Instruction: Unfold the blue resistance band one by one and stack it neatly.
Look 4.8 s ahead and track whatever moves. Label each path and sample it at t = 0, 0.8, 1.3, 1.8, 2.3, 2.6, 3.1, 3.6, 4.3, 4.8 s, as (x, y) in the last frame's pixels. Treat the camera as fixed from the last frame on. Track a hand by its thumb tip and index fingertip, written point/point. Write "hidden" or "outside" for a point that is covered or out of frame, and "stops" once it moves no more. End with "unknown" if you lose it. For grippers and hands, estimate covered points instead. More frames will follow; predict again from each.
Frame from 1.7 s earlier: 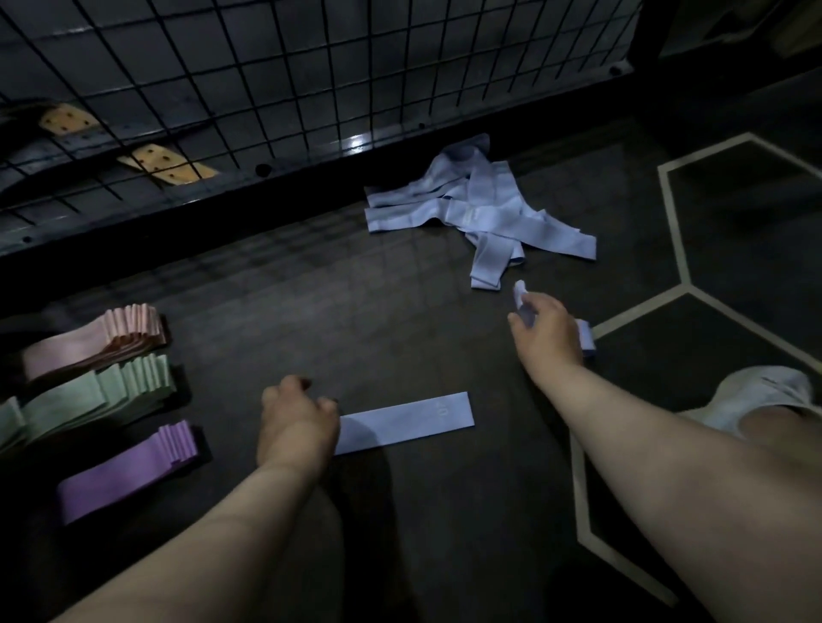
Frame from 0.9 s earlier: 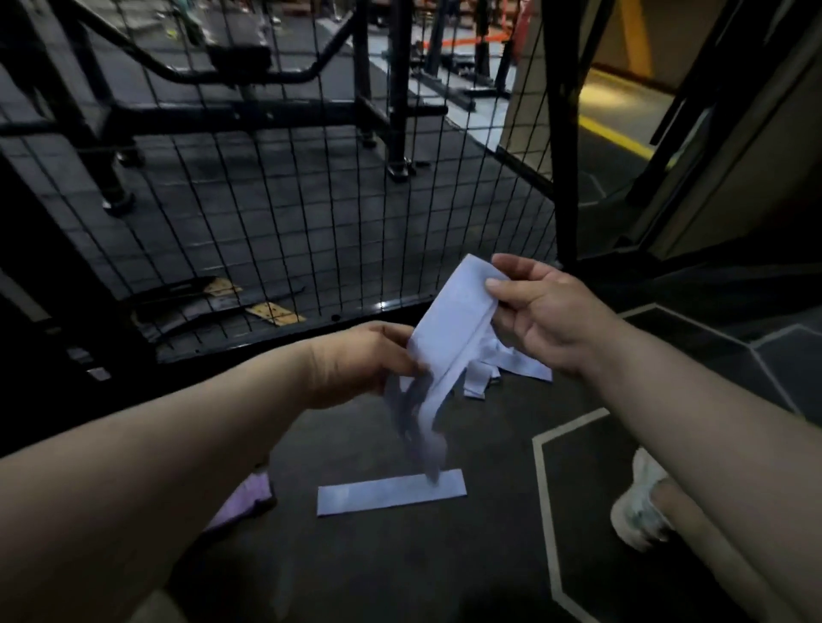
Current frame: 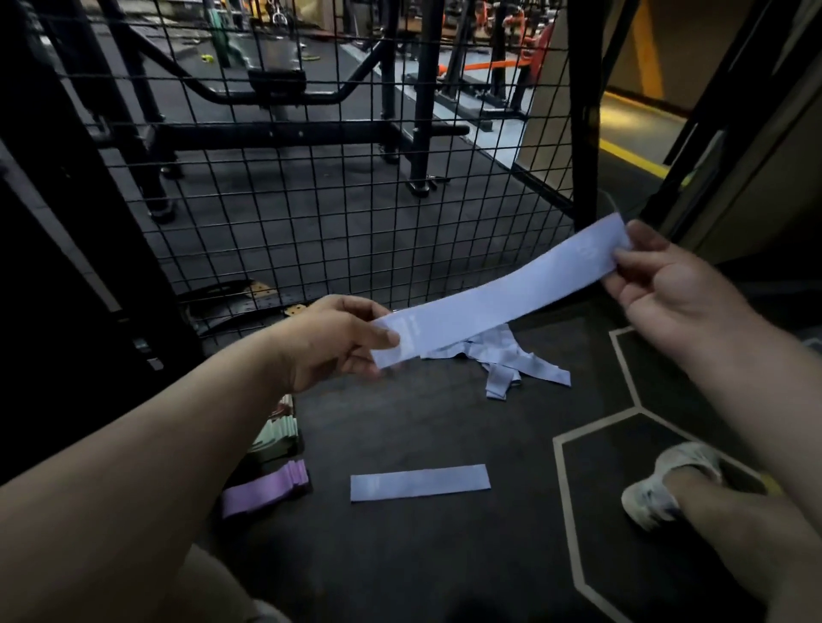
blue resistance band: (503, 298) (395, 398) (400, 396) (435, 413) (426, 474) (425, 480) stops
left hand: (396, 346)/(398, 335) (442, 356)/(444, 342) (333, 309)/(332, 301) (347, 388)/(353, 388) (356, 480)/(351, 473) (356, 488)/(358, 479) (353, 474)/(352, 477) (365, 486)/(360, 465) (370, 493)/(364, 466) (405, 447)/(400, 423)
right hand: (613, 252)/(627, 225) (432, 389)/(430, 343) (439, 469)/(439, 463) (487, 438)/(490, 438) (491, 466)/(491, 467) (485, 478)/(486, 477) (487, 472)/(491, 474) (475, 487)/(475, 460) (488, 425)/(491, 415) (498, 396)/(495, 386)

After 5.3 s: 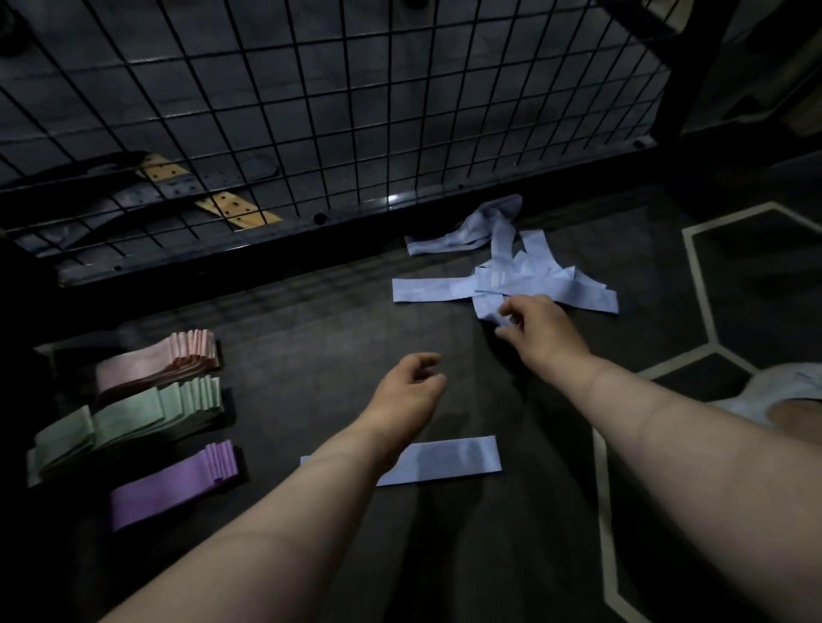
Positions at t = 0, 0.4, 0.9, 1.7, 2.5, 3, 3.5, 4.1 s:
blue resistance band: (503, 299) (517, 286) (466, 314) (488, 586) (372, 477) (396, 480) (399, 467) (398, 465)
left hand: (443, 376)/(441, 354) (452, 365)/(448, 340) (446, 352)/(470, 329) (352, 604)/(390, 288) (310, 321)/(321, 302) unknown
right hand: (498, 326)/(497, 315) (525, 276)/(530, 280) (549, 163)/(540, 162) unknown

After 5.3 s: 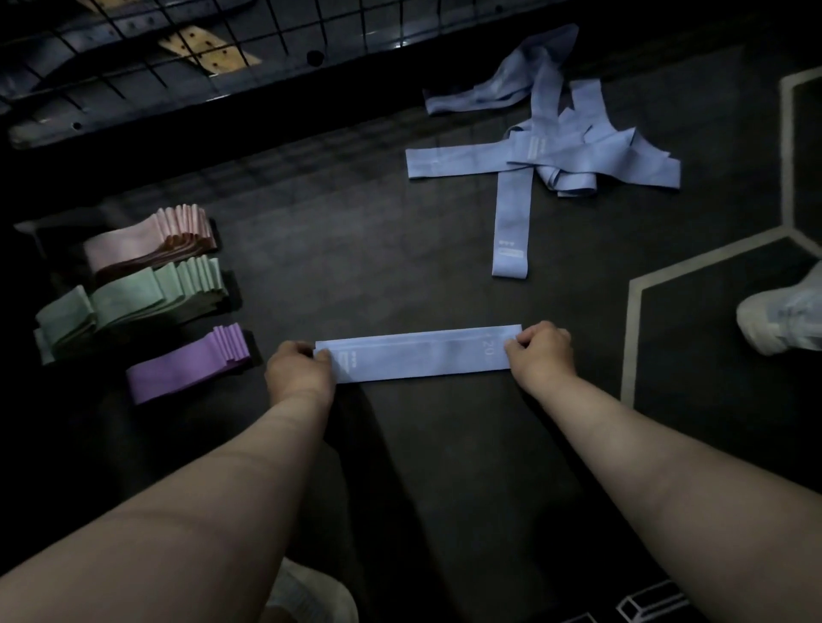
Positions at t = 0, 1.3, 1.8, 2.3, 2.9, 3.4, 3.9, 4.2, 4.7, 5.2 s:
blue resistance band: (514, 209) (514, 209) (514, 209) (514, 209) (521, 193) (555, 137) outside hidden hidden (683, 262)
left hand: (317, 348)/(310, 349) (314, 346)/(314, 351) (331, 344)/(303, 329) (377, 361)/(373, 320) (418, 309)/(404, 275) (517, 125)/(531, 139) unknown
right hand: (510, 339)/(519, 338) (510, 345)/(520, 336) (511, 343)/(528, 329) (471, 358)/(455, 323) (526, 246)/(534, 224) (637, 85)/(665, 45) unknown

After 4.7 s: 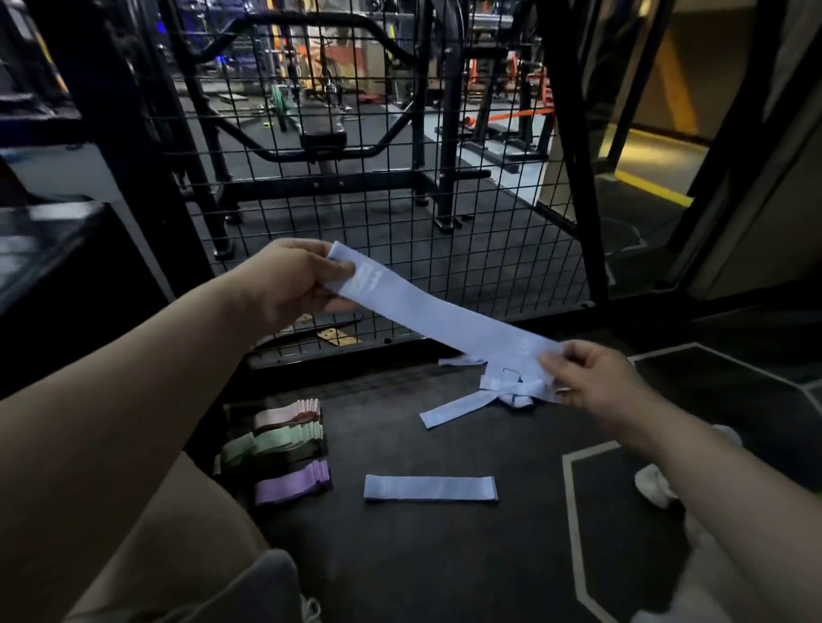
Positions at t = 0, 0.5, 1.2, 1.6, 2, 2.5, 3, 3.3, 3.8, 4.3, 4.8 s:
blue resistance band: (446, 322) (453, 354) (435, 464) (434, 483) stops
left hand: (348, 274)/(359, 270) (353, 327)/(347, 332) (370, 445)/(367, 455) (373, 469)/(370, 477) (371, 471)/(366, 476) (387, 486)/(395, 467) (360, 473)/(352, 480) (365, 477)/(362, 483) (371, 476)/(365, 479) (373, 474)/(364, 478) (389, 438)/(382, 432)
right hand: (537, 358)/(538, 362) (554, 347)/(553, 355) (502, 457)/(502, 456) (494, 477)/(496, 476) (492, 483)/(497, 482) (479, 495)/(471, 468) (488, 480)/(500, 479) (488, 482)/(500, 476) (489, 478)/(500, 470) (477, 467)/(485, 456) (419, 429)/(423, 417)

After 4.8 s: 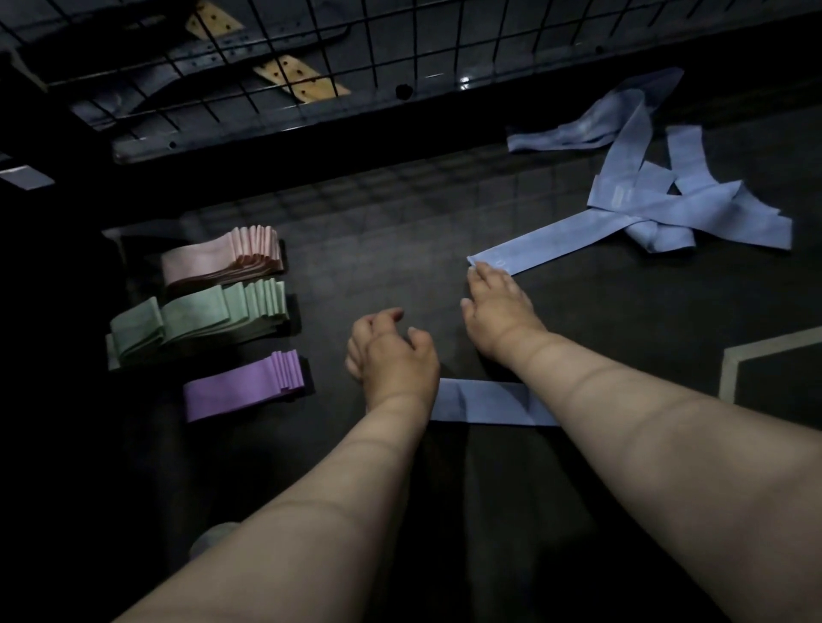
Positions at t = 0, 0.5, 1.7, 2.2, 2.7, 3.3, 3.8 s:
blue resistance band: (552, 241) (533, 228) hidden hidden hidden hidden hidden
left hand: (409, 328)/(396, 310) (449, 304)/(445, 258) unknown
right hand: (465, 295)/(473, 266) (541, 221)/(552, 191) unknown

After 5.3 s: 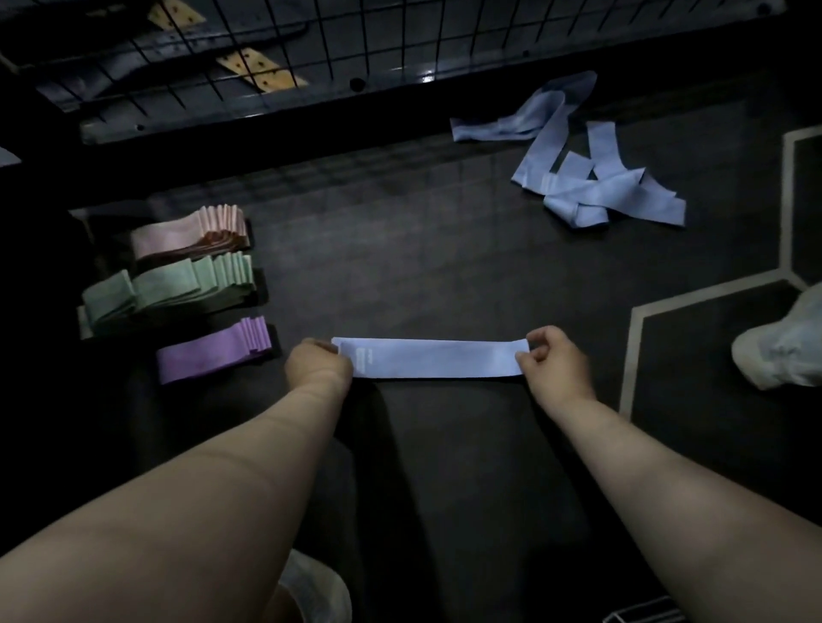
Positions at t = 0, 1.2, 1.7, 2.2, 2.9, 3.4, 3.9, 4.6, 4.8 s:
blue resistance band: (577, 209) (577, 209) (577, 209) (577, 209) (524, 229) (510, 152) hidden hidden hidden
left hand: (333, 357)/(334, 351) (329, 352)/(328, 352) (336, 350)/(332, 346) (365, 336)/(352, 310) (455, 257)/(460, 247) (510, 123)/(527, 82) unknown
right hand: (522, 350)/(528, 337) (524, 355)/(537, 350) (518, 357)/(529, 350) (534, 270)/(544, 252) (527, 199)/(541, 174) (564, 157)/(560, 137) unknown

